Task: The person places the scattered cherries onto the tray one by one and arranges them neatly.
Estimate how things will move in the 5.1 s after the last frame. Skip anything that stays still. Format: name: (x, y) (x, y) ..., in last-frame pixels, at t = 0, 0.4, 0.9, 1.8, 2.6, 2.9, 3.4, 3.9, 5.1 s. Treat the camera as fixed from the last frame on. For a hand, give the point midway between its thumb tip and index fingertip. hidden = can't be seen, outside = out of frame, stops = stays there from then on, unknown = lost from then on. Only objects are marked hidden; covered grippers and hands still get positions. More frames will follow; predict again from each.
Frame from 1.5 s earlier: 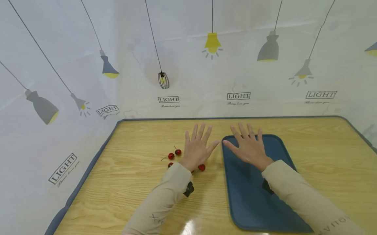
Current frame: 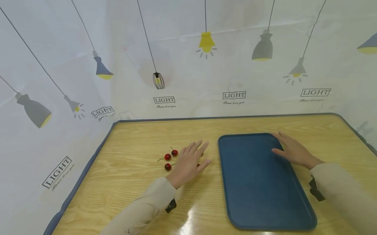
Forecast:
red cherry with stem: (198, 167) (198, 167) (198, 167) (198, 167) (198, 167) (197, 167) (197, 167) (200, 169) (215, 165)
left hand: (209, 150) (205, 153) (198, 159) (195, 169) (195, 169) (194, 170) (194, 170) (196, 169) (211, 159)
right hand: (268, 141) (273, 143) stops

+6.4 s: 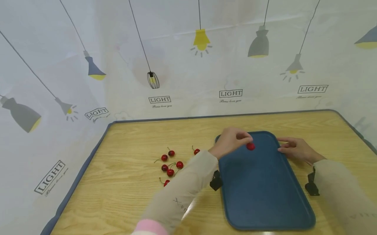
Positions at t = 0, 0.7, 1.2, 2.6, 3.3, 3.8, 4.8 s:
red cherry with stem: (250, 146) (265, 156) (264, 156) (269, 157) stops
left hand: (250, 139) (263, 145) stops

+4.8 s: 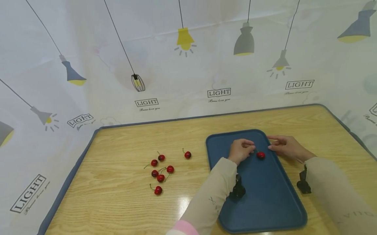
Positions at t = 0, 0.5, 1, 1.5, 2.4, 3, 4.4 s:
left hand: (252, 145) (251, 143) (249, 141) (246, 135) (203, 136) (186, 143) (188, 146)

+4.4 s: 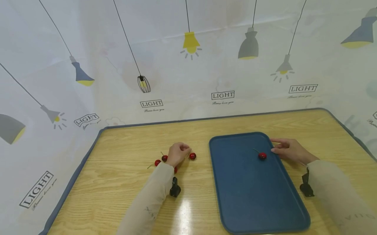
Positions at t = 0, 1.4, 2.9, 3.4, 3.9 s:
red cherry with stem: (193, 156) (189, 159) (181, 161) (188, 164) (191, 164)

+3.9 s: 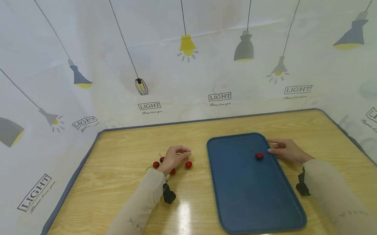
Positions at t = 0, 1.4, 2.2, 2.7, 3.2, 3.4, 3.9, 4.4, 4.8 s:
red cherry with stem: (188, 164) (229, 158) (241, 159) (247, 163) (249, 160) (250, 160) (249, 159) stops
left hand: (191, 151) (225, 143) (239, 144) (244, 148) stops

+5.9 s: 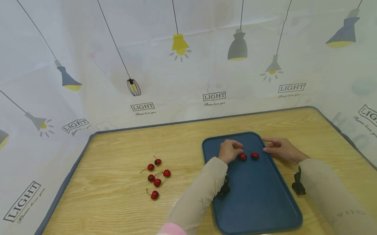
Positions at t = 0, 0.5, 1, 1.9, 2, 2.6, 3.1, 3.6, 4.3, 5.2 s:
left hand: (241, 147) (241, 148) (241, 146) (226, 144) (223, 143) (191, 151) (173, 165) (170, 170) (173, 170) (176, 166)

